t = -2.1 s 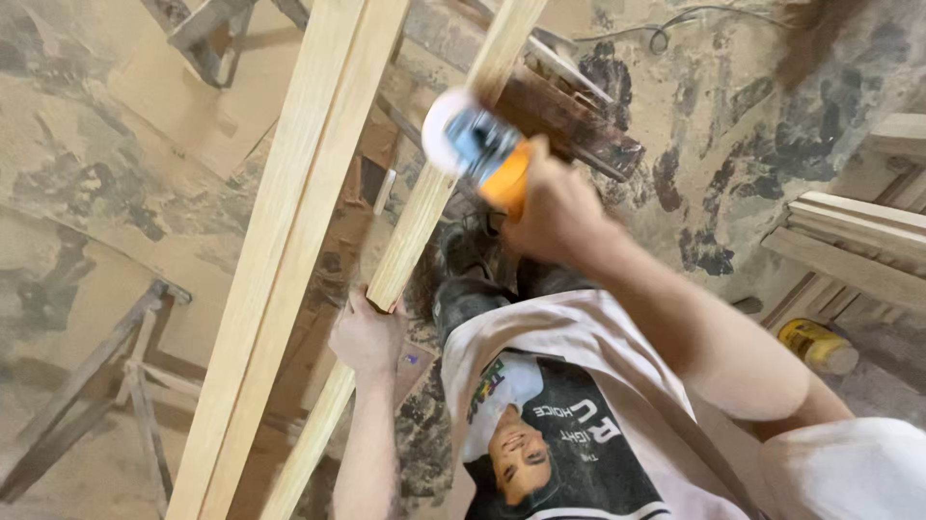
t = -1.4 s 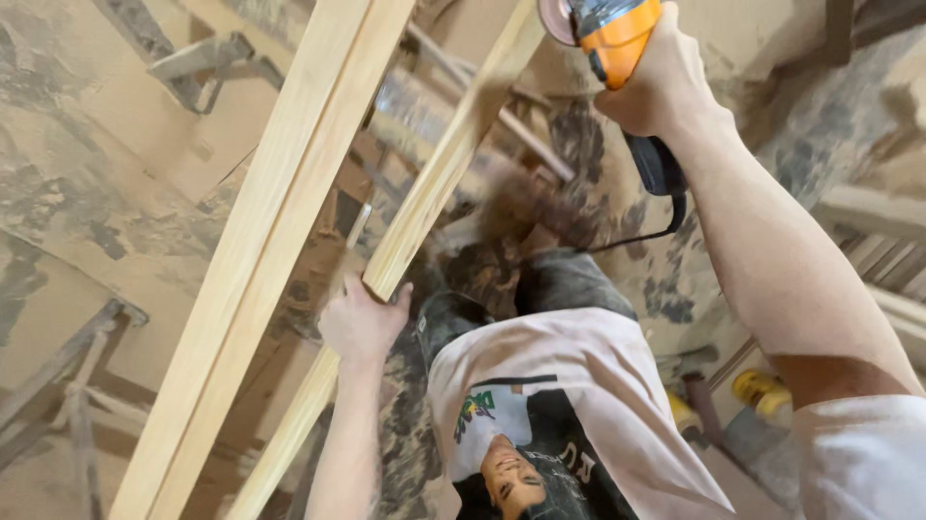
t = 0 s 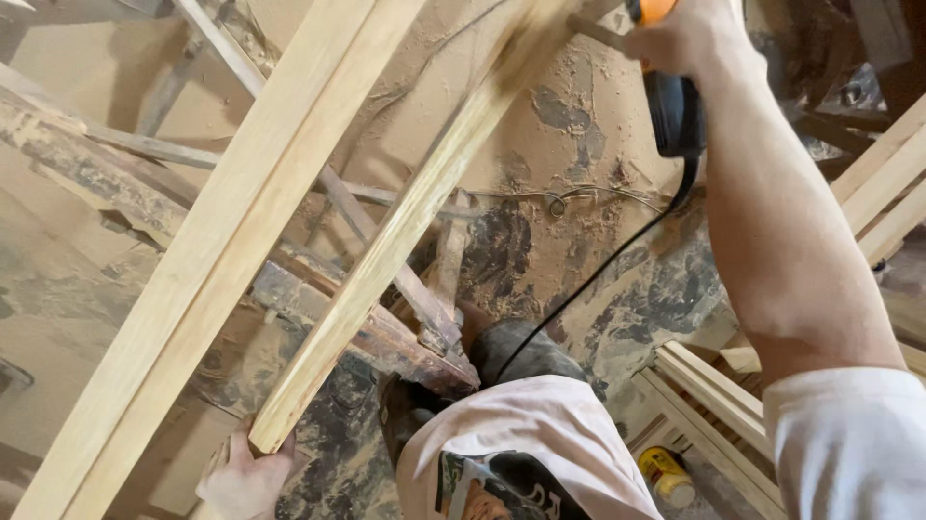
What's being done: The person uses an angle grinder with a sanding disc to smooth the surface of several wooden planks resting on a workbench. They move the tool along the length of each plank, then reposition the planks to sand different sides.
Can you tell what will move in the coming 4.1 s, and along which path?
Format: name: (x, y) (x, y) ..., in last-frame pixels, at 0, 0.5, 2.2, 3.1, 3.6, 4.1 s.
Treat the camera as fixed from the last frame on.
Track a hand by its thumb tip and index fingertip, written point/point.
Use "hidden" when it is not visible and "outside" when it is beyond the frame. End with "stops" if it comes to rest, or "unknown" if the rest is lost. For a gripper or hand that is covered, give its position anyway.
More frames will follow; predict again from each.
orange and black angle grinder: (663, 36) (614, 53) (609, 82) (514, 186) outside (605, 65)
right hand: (637, 49)/(658, 33) (593, 85)/(625, 33) (589, 128)/(633, 53) (525, 210)/(531, 150) (645, 48)/outside (584, 110)/(619, 32)

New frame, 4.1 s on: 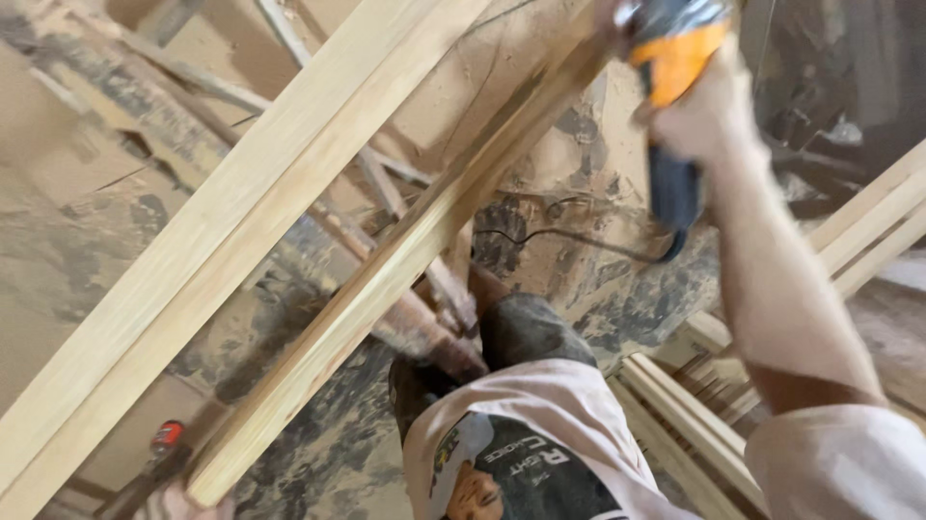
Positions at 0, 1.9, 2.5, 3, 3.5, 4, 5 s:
orange and black angle grinder: (677, 72) (628, 137) (494, 267) (710, 49) (685, 47) (417, 318) (646, 101)
left hand: (225, 473)/(177, 470) (242, 447)/(195, 452) (231, 451)/(185, 479) (234, 423)/(189, 431) (225, 449)/(174, 455) (235, 430)/(191, 460) unknown
right hand: (648, 113)/(696, 43) (594, 172)/(652, 115) (503, 307)/(528, 261) (677, 88)/(729, 40) (656, 89)/(710, 30) (424, 360)/(448, 299) (634, 148)/(671, 78)

